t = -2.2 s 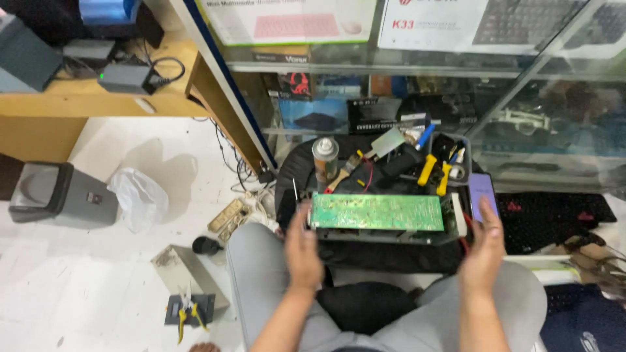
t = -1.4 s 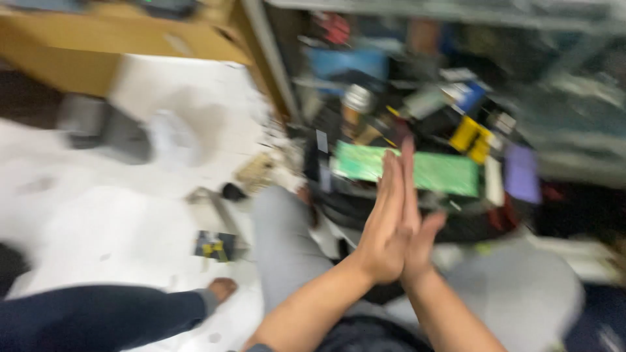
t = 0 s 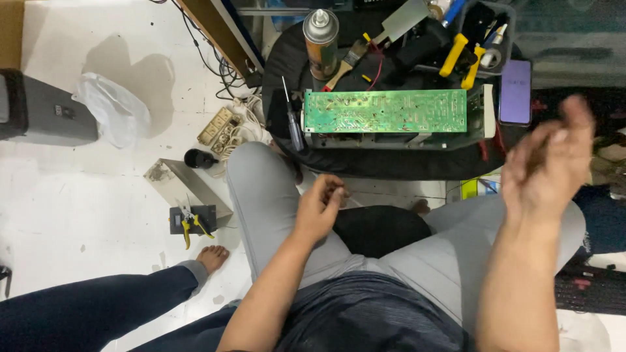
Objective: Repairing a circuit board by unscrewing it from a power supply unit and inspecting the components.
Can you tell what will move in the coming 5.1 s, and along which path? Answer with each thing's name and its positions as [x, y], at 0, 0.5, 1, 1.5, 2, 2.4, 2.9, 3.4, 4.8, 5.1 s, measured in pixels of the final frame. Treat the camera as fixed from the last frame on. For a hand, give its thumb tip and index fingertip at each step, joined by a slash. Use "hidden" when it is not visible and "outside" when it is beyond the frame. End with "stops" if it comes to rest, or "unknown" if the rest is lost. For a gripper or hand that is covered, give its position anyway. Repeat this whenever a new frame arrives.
screwdriver with dark translucent handle: [291, 117] [290, 96] [285, 95] [278, 94] [276, 86] [272, 81] [280, 73] [284, 64] [277, 75] [263, 91]
yellow-handled crimping tool: [468, 47] [468, 47] [468, 47] [468, 47] [468, 47] [468, 47] [482, 48] [474, 53] stops
left hand: [339, 190]/[341, 184] [295, 111]/[282, 112] [272, 108]/[270, 110] [258, 77]/[262, 75] [251, 67]/[261, 78] [251, 70]/[259, 78] [257, 65]/[266, 73] [263, 61]/[271, 66] [260, 69]/[264, 78] [244, 76]/[252, 86]
right hand: [553, 132]/[568, 120] [369, 221]/[367, 214] [549, 123]/[539, 127] [517, 116]/[514, 111] [491, 91]/[488, 88] [478, 77]/[483, 75] [504, 63]/[497, 74] [497, 83]/[491, 79] [456, 120]/[450, 113] [466, 105]/[458, 103]

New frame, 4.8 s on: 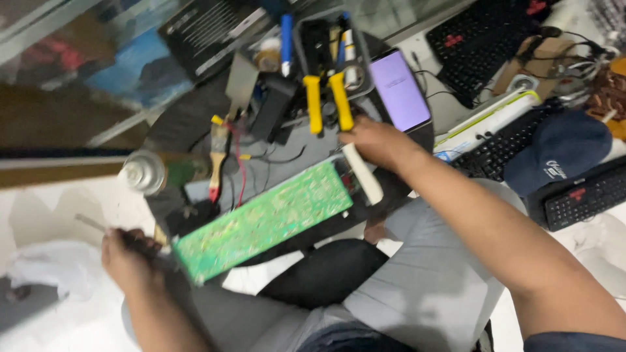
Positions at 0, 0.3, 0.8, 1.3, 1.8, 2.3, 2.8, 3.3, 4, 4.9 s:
green circuit board on power supply chassis: [271, 219] [271, 219] [271, 219] [271, 219] [271, 219] [271, 219] [265, 213] [253, 226] [237, 232] [242, 229]
screwdriver with dark translucent handle: [129, 241] [131, 258] [119, 267] [113, 270] [117, 262] [120, 269] [183, 273] [160, 286] [156, 295] [159, 293]
left hand: [118, 230]/[126, 238] [106, 247]/[121, 251] [91, 258]/[109, 259] [90, 263]/[107, 266] [91, 256]/[110, 256] [95, 263]/[111, 262] [188, 263]/[187, 255] [176, 281]/[177, 271] [163, 286]/[165, 276] [166, 285]/[165, 269]
right hand: [353, 146]/[345, 141] [349, 137]/[341, 136] [391, 121]/[395, 116] [394, 161]/[396, 157] [387, 184]/[389, 183] [403, 178]/[397, 175] [383, 204]/[366, 160] [368, 214]/[354, 172] [356, 149]/[342, 134] [354, 144]/[348, 135]

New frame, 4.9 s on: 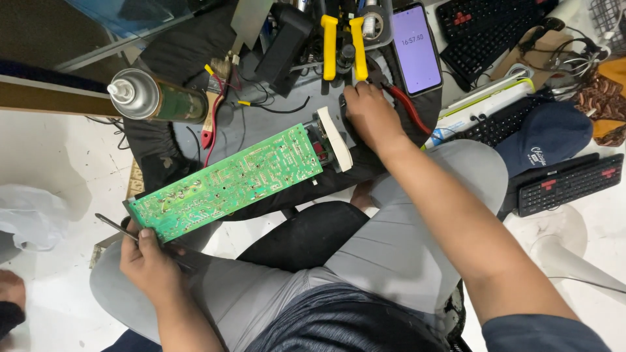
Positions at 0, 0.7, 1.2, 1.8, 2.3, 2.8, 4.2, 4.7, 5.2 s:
right hand: [356, 107]/[351, 97] [394, 115]/[390, 115] [431, 96]/[370, 90] [349, 107]/[340, 96] [358, 102]/[352, 93] [373, 98]/[364, 101] [346, 98]/[342, 94] [383, 127]/[385, 121] [368, 99]/[373, 98]

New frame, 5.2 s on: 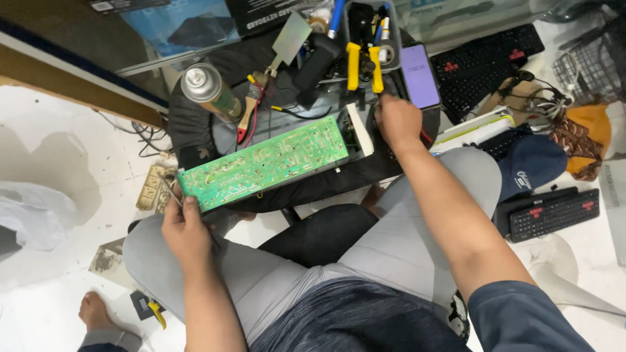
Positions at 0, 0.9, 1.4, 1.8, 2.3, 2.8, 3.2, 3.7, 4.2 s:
green circuit board on power supply chassis: [269, 162] [270, 161] [273, 158] [278, 153] [296, 131] stops
screwdriver with dark translucent handle: [183, 207] [183, 206] [186, 205] [179, 193] [207, 167] [205, 182] [285, 228] [319, 214] [301, 225]
bunch of small metal screws: hidden hidden hidden hidden hidden [409, 151] [353, 212] [332, 211] hidden
left hand: [187, 197]/[181, 187] [188, 196]/[171, 184] [195, 192]/[181, 180] [196, 186]/[182, 164] [221, 162]/[203, 139] [210, 189]/[217, 169] [301, 227]/[304, 218] [327, 218]/[327, 200] [320, 227]/[320, 221]
right hand: [380, 109]/[385, 109] [387, 102]/[369, 111] [354, 139]/[370, 145] [366, 136]/[379, 142] [384, 118]/[392, 123] [427, 143]/[408, 119] [389, 180]/[340, 164] [370, 181]/[324, 159] [333, 216]/[323, 213]

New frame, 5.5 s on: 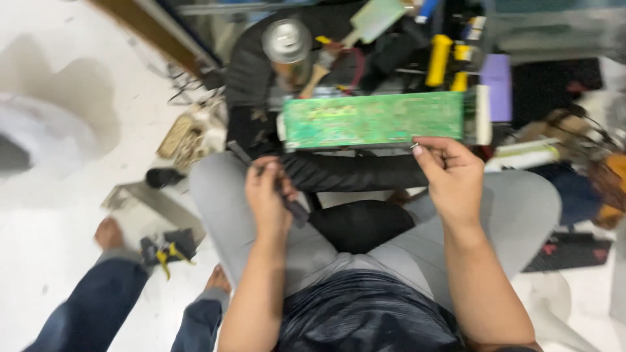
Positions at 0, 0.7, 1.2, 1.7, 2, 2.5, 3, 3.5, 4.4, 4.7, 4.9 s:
screwdriver with dark translucent handle: [271, 186] [274, 180] [272, 174] [273, 177] [291, 183] [323, 199] [322, 209] [340, 202] [326, 175] [339, 166] [381, 147]
bunch of small metal screws: hidden hidden hidden hidden hidden hidden hidden hidden [347, 164] [362, 154] hidden
left hand: [273, 163]/[274, 162] [283, 163]/[285, 160] [287, 162]/[285, 150] [283, 163]/[284, 152] [304, 174]/[307, 176] [341, 200]/[341, 194] [343, 208]/[342, 200] [361, 200]/[359, 195] [348, 166]/[343, 164] [363, 158]/[359, 156] [395, 147]/[395, 141]
right hand: [416, 149]/[418, 138] [294, 145]/[288, 144] [292, 155]/[294, 155] [294, 154]/[289, 151] [337, 191]/[337, 192] [350, 189]/[342, 186] [350, 192]/[345, 194] [366, 188]/[364, 192] [415, 143]/[412, 153] [409, 143]/[408, 157] [385, 156]/[389, 150]

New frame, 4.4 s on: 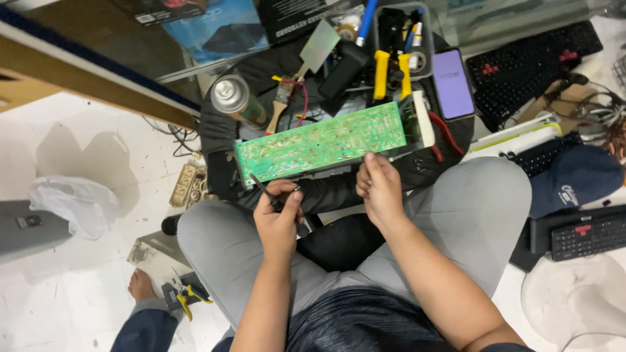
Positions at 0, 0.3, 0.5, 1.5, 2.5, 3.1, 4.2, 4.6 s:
screwdriver with dark translucent handle: [278, 203] [287, 193] [322, 168] [328, 149] [302, 224] [435, 173] [397, 128] [349, 157]
bunch of small metal screws: [296, 189] [308, 177] hidden hidden hidden hidden hidden hidden
left hand: [297, 191]/[293, 190] [309, 181]/[305, 179] [336, 165]/[334, 160] [343, 152]/[345, 147] [281, 198]/[304, 197] [352, 212]/[356, 202] [339, 158]/[339, 154] [337, 159]/[338, 154]
right hand: [367, 155]/[366, 165] [362, 156]/[364, 169] [347, 171]/[350, 164] [336, 173]/[336, 156] [340, 222]/[336, 194] [460, 160]/[426, 165] [374, 123]/[382, 123] [332, 167]/[333, 153]

